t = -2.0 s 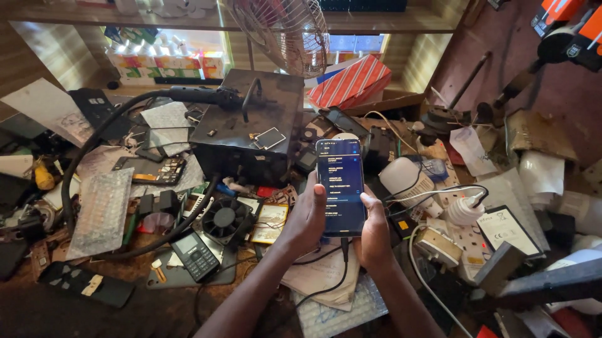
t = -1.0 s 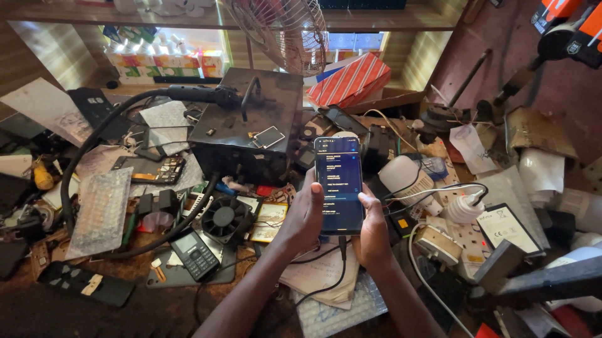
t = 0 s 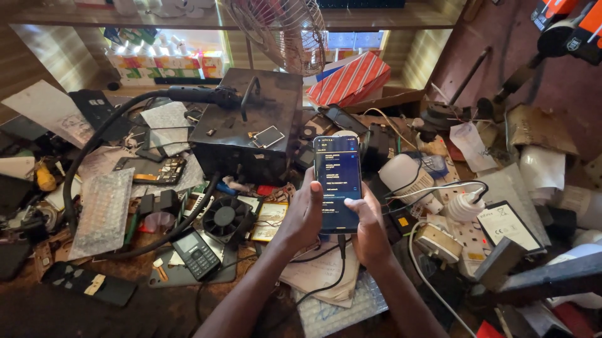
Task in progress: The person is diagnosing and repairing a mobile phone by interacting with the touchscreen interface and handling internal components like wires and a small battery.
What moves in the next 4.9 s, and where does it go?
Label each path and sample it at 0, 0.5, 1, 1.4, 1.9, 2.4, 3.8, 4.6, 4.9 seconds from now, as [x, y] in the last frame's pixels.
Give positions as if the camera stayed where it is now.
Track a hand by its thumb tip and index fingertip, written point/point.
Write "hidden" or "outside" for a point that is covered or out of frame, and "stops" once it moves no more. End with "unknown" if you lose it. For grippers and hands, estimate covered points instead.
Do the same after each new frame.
left hand: [313, 181]/[332, 165] [311, 179]/[333, 163] [308, 181]/[333, 165] [307, 178]/[331, 164] [305, 177]/[330, 162] [300, 179]/[331, 166] [300, 187]/[329, 158] stops
right hand: [344, 198]/[341, 175] [335, 207]/[337, 181] [327, 214]/[334, 182] [331, 221]/[337, 173] [325, 236]/[336, 176] [324, 234]/[333, 178] [334, 224]/[342, 173] [337, 223]/[344, 171] [349, 210]/[341, 169]

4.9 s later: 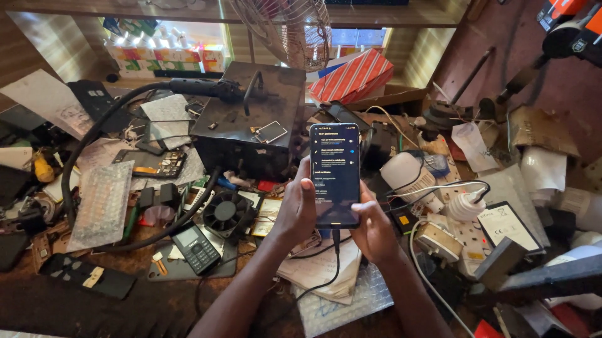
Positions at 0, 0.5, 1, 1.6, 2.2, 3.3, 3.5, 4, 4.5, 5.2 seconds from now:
touchscreen smartphone: [335, 176] [336, 176] [337, 176] [338, 178] [336, 178] [339, 184] [339, 185] [334, 187] [345, 182] [351, 179]
left hand: [302, 182]/[330, 156] [306, 182]/[333, 155] [304, 180]/[332, 156] [306, 178]/[333, 158] [305, 180]/[330, 157] [326, 180]/[321, 144] [327, 194]/[332, 151] [311, 189]/[325, 149] [312, 181]/[346, 167] [319, 187]/[330, 198]
right hand: [351, 207]/[344, 166] [337, 204]/[337, 175] [365, 184]/[340, 164] [358, 194]/[347, 167] [355, 200]/[346, 168] [362, 186]/[343, 177] [363, 184]/[342, 184] [364, 186]/[340, 190] [377, 184]/[349, 175] [351, 222]/[379, 182]

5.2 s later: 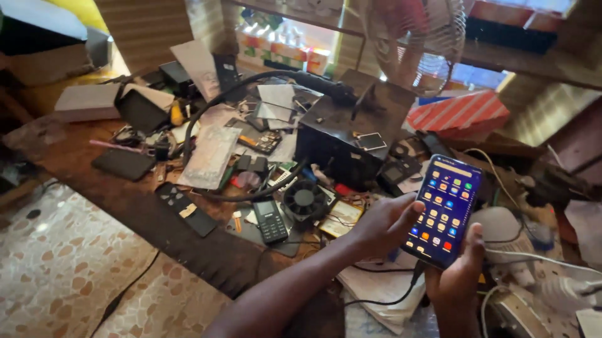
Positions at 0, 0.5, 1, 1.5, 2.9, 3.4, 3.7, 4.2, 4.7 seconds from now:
touchscreen smartphone: [442, 211] [455, 211] [450, 214] [443, 211] [443, 213] stops
black charging cable: [386, 303] [387, 304] [382, 308] [379, 308] [377, 312] [378, 316] [377, 317] [378, 314] [383, 316]
left hand: [421, 206]/[418, 221] [366, 166]/[361, 164] [308, 210]/[299, 188] [303, 207]/[294, 178] [300, 195]/[297, 200] [312, 202]/[308, 188] [311, 195]/[307, 179] [298, 196]/[292, 205] [301, 194]/[292, 200]
right hand: [427, 254]/[475, 225] [493, 228]/[462, 210] [487, 231]/[456, 211] [430, 254]/[477, 226] [483, 228]/[453, 208] [485, 226]/[451, 211] [485, 225]/[451, 207] [480, 229]/[448, 208] [473, 227]/[439, 215]

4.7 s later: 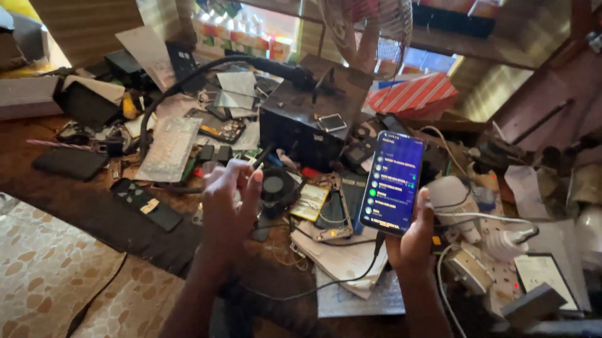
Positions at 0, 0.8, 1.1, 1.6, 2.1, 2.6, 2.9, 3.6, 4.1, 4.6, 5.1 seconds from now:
touchscreen smartphone: [392, 183] [379, 179] stops
left hand: [260, 172]/[253, 179] [382, 169]/[378, 153] [371, 161]/[377, 153] [374, 167]/[381, 155] [375, 170]/[388, 155] [375, 171]/[387, 156] [378, 172]/[386, 154] [378, 172]/[387, 156] [368, 167]/[389, 156] [364, 167]/[384, 158] [361, 166]/[381, 160]
right hand: [420, 190]/[391, 183] [411, 182]/[383, 171] [419, 186]/[390, 169] [422, 189]/[391, 170] [425, 191]/[396, 172] [424, 191]/[394, 173] [423, 190]/[393, 172] [424, 189]/[392, 171] [424, 190]/[394, 171] [422, 193]/[392, 176] [421, 192]/[389, 176]

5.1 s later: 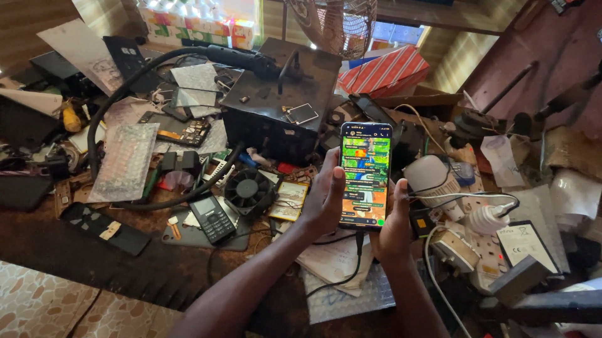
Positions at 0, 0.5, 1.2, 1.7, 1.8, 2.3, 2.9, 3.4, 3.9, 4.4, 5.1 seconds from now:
right hand: [405, 184]/[371, 168] [407, 183]/[371, 165] [405, 182]/[369, 166] [403, 181]/[368, 167] [400, 181]/[369, 169] [383, 184]/[371, 172] [368, 182]/[362, 174] [375, 183]/[365, 174] [386, 183]/[369, 176] [394, 181]/[370, 168] [366, 193]/[362, 168]

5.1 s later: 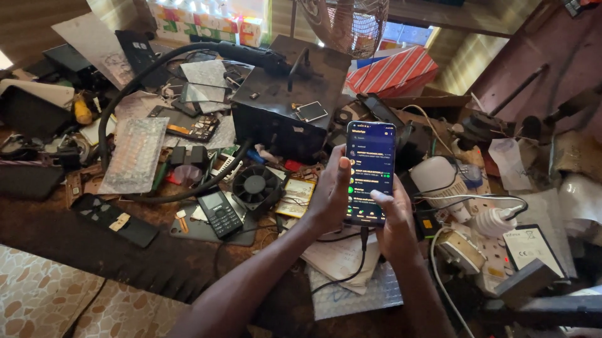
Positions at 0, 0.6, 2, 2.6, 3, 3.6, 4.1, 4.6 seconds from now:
touchscreen smartphone: [370, 174] [368, 174] [387, 167] [170, 113] [163, 134] [172, 136] [152, 152] [152, 152]
black charging cable: [346, 278] [346, 278] [322, 272] [201, 255] [152, 248] [151, 259] [163, 256] [163, 256]
small blue cylindrical battery: hidden hidden hidden [351, 219] [351, 219] [353, 215] [350, 212] [358, 195]
left hand: [343, 158]/[365, 152] [343, 157]/[362, 152] [396, 215]/[365, 135] [196, 155]/[154, 114] [189, 161]/[151, 131] [204, 146]/[176, 123] [351, 194]/[331, 164] [348, 159]/[348, 154]
right hand: [375, 192]/[371, 167] [382, 187]/[377, 161] [390, 195]/[379, 162] [410, 178]/[396, 174] [388, 197]/[384, 190] [345, 221]/[344, 212] [341, 218]/[355, 202] [360, 207]/[373, 193]

